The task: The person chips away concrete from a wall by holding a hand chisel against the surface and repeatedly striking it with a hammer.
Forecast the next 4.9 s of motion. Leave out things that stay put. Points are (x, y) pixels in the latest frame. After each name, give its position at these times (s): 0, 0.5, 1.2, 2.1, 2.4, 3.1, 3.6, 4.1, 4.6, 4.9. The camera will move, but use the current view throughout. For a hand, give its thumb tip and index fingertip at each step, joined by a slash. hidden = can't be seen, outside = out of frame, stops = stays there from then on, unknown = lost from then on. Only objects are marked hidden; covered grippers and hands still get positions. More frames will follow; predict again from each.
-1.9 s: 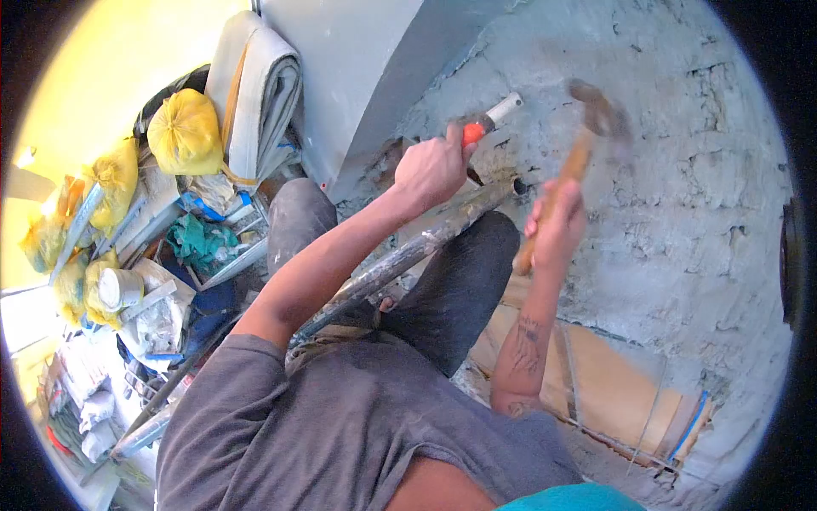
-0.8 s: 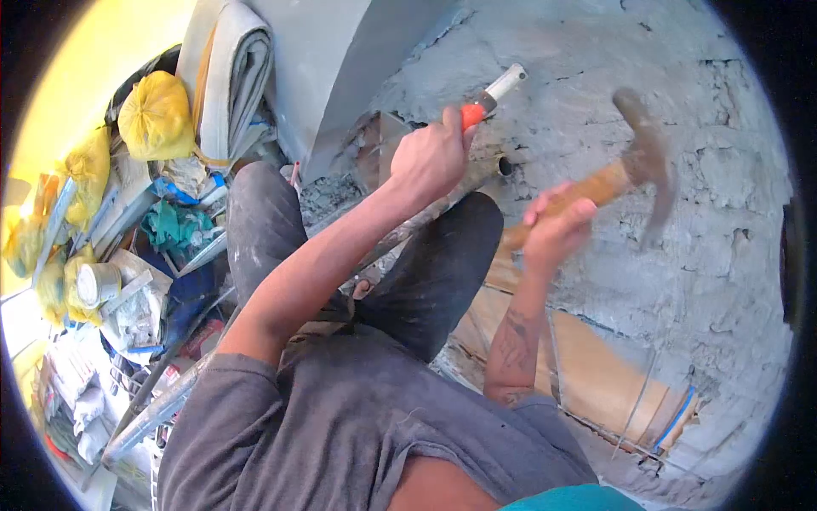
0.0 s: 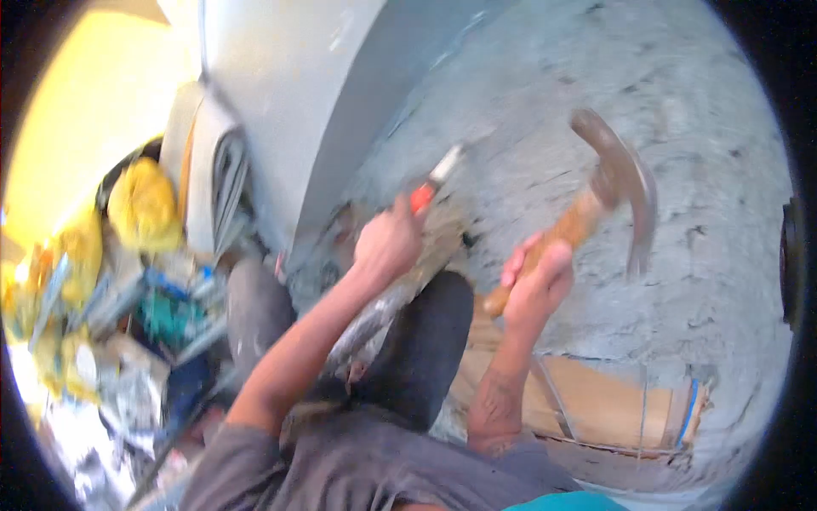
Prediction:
claw hammer with wooden handle: (581, 217) (578, 225) (588, 268) (552, 249) (519, 224) (479, 209) (487, 207) (501, 216) (543, 242) (461, 203)
left hand: (422, 208)/(401, 214) (425, 205)/(401, 205) (423, 210)/(402, 215) (420, 207)/(399, 209) (417, 208)/(395, 207) (400, 215)/(394, 208) (402, 206)/(395, 199) (402, 216)/(397, 210) (416, 222)/(398, 217) (422, 226)/(402, 224)
right hand: (569, 239)/(526, 245) (548, 238)/(533, 249) (539, 236)/(520, 245) (492, 228)/(483, 246) (479, 247)/(480, 275) (451, 229)/(465, 246) (465, 230)/(478, 244) (477, 228)/(481, 253) (537, 260)/(498, 262) (467, 209)/(451, 241)

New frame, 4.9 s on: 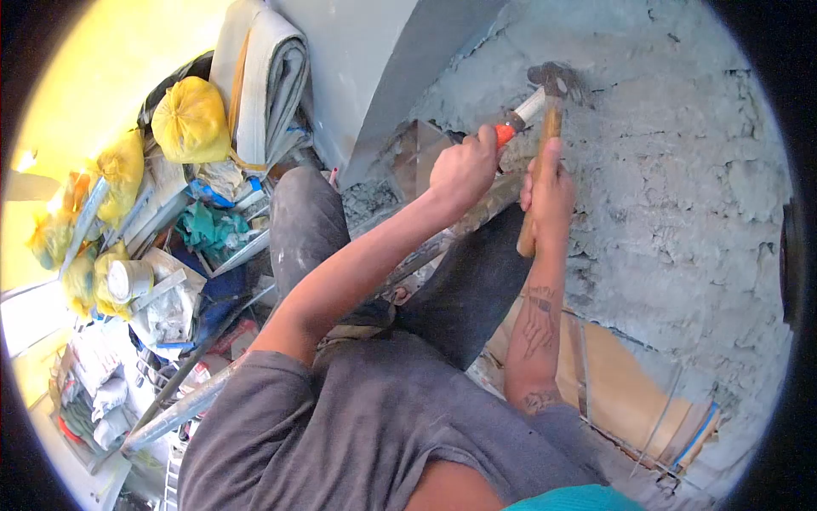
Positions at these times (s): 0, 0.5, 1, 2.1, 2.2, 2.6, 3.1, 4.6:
claw hammer with wooden handle: (550, 133) (566, 148) (605, 159) (646, 238) (547, 150) (637, 230) (602, 184) (576, 161)
left hand: (501, 151)/(478, 145) (508, 140)/(483, 136) (508, 140)/(483, 136) (495, 139)/(472, 133) (495, 138)/(472, 132) (501, 136)/(476, 135) stops
right hand: (558, 141)/(532, 172) (569, 167)/(546, 192) (611, 178)/(570, 198) (614, 239)/(575, 215) (546, 176)/(535, 198) (613, 225)/(566, 220) (569, 190)/(553, 200) (572, 179)/(552, 190)

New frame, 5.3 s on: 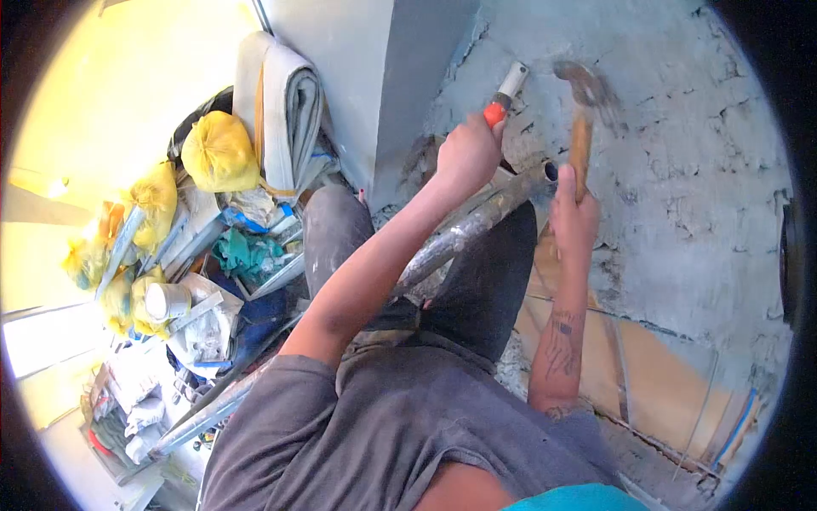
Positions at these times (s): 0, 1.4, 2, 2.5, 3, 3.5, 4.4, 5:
claw hammer with wooden handle: (580, 146) (622, 177) (585, 171) (546, 130) (580, 145) (620, 196) (706, 206) (701, 211)
chisel with orange handle and white tip: (495, 112) (472, 123) (470, 116) (482, 123) (480, 126) (474, 125) stops
left hand: (502, 123)/(477, 132) (478, 131)/(460, 121) (471, 126)/(454, 133) (483, 138)/(464, 142) (483, 138)/(463, 144) (475, 140)/(457, 144) (475, 138)/(456, 144) (470, 135)/(458, 144)
right hand: (564, 165)/(555, 203) (614, 204)/(581, 225) (582, 204)/(556, 226) (542, 154)/(541, 188) (550, 169)/(551, 195) (567, 183)/(554, 198) (629, 189)/(602, 197) (603, 180)/(588, 206)

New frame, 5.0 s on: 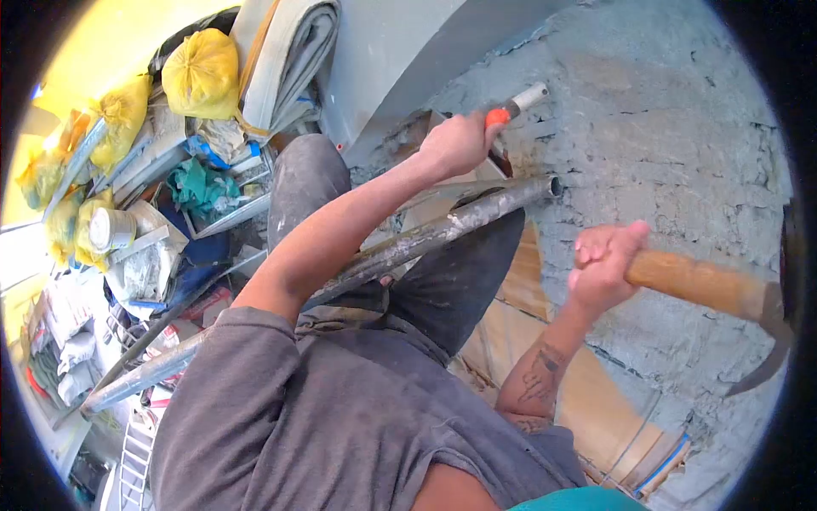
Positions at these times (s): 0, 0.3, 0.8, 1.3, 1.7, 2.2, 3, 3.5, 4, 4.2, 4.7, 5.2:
claw hammer with wooden handle: (709, 286) (609, 164) (637, 198) (621, 188) (625, 210) (610, 185) (541, 144) (657, 193) (540, 162) (634, 211) (607, 187) (621, 196)
chisel with orange handle and white tip: (499, 116) (502, 117) (504, 119) (497, 112) (499, 116) (484, 109) (493, 116) (480, 101) (481, 121) (484, 118) (490, 118) (436, 143)
left hand: (499, 127)/(478, 130) (503, 125)/(479, 134) (504, 127)/(480, 138) (502, 120)/(486, 147) (503, 125)/(478, 134) (486, 119)/(465, 122) (496, 127)/(471, 129) (483, 110)/(463, 117) (483, 133)/(460, 130) (486, 129)/(462, 132) (492, 128)/(470, 135) (437, 155)/(416, 158)
right hand: (635, 226)/(611, 242) (561, 206)/(556, 238) (572, 208)/(562, 238) (561, 214)/(553, 236) (564, 238)/(557, 253) (588, 232)/(556, 244) (541, 190)/(523, 230) (631, 241)/(580, 223) (536, 198)/(523, 233) (592, 225)/(549, 230) (582, 202)/(539, 213) (589, 242)/(553, 246)

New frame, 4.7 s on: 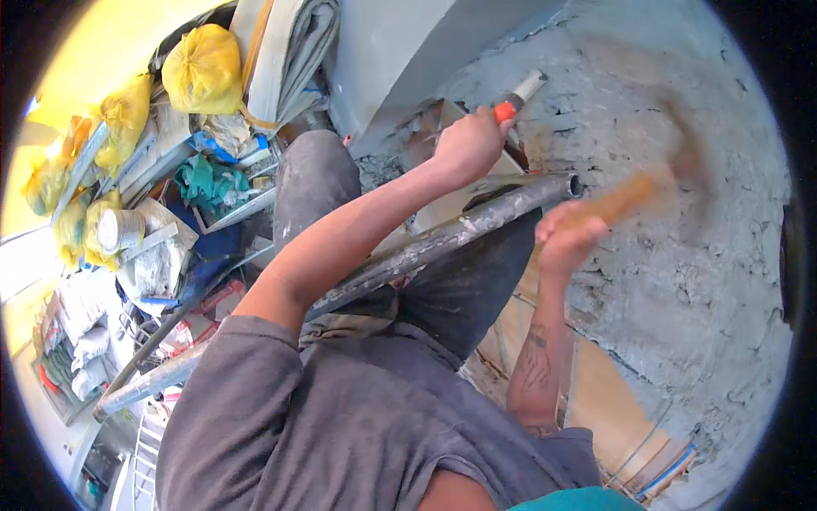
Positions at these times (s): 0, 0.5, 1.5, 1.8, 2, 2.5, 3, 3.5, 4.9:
claw hammer with wooden handle: (632, 194) (647, 205) (655, 268) (614, 192) (647, 234) (636, 204) (648, 198) (673, 215) (697, 291)
chisel with orange handle and white tip: (506, 111) (447, 136) (569, 137) (578, 132) (584, 135) (597, 145) (588, 140) (589, 136) (580, 133)
left hand: (508, 122)/(483, 129) (449, 149)/(426, 152) (561, 152)/(545, 133) (572, 150)/(550, 133) (578, 154)/(555, 136) (592, 162)/(566, 146) (588, 154)/(560, 138) (587, 155)/(557, 142) (581, 148)/(549, 137)
right hand: (605, 209)/(558, 218) (611, 255)/(571, 255) (639, 295)/(599, 259) (618, 215)/(581, 219) (639, 261)/(595, 239) (631, 221)/(587, 214) (644, 217)/(601, 226) (657, 235)/(616, 235) (688, 297)/(638, 259)

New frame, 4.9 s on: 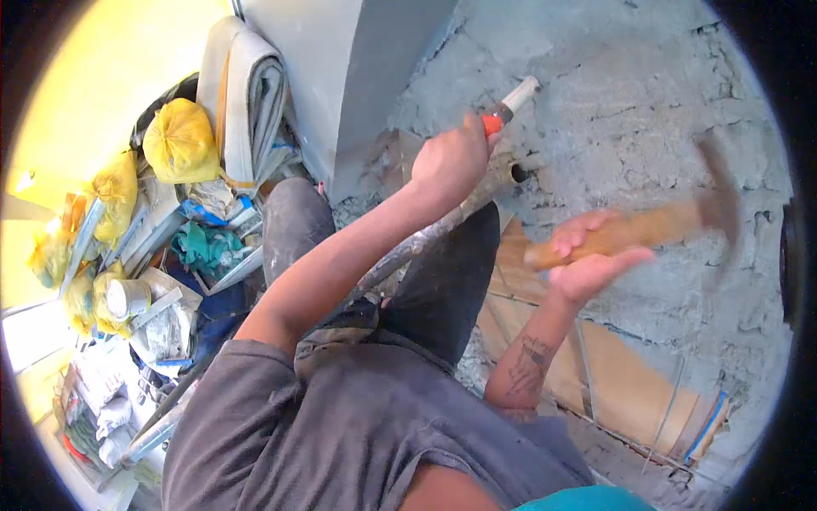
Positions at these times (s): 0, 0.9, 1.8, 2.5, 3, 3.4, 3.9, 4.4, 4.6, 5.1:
claw hammer with wooden handle: (651, 227) (612, 220) (615, 227) (554, 180) (614, 212) (592, 185) (557, 164) (614, 196) (628, 229) (574, 177)
chisel with orange handle and white tip: (493, 123) (505, 134) (502, 138) (478, 133) (479, 130) (472, 132) (464, 140) (499, 129) (503, 118) (507, 121)
left hand: (496, 136)/(467, 136) (509, 148)/(478, 143) (507, 147)/(480, 148) (487, 142)/(459, 144) (484, 141)/(457, 141) (479, 140)/(453, 146) (471, 149)/(443, 149) (507, 142)/(477, 130) (511, 129)/(479, 121) (515, 131)/(481, 127)
right hand: (642, 237)/(579, 219) (602, 233)/(552, 214) (594, 234)/(543, 221) (554, 191)/(521, 209) (586, 230)/(550, 214) (565, 194)/(531, 212) (552, 186)/(525, 201) (603, 224)/(564, 210) (613, 245)/(573, 219) (583, 205)/(549, 196)

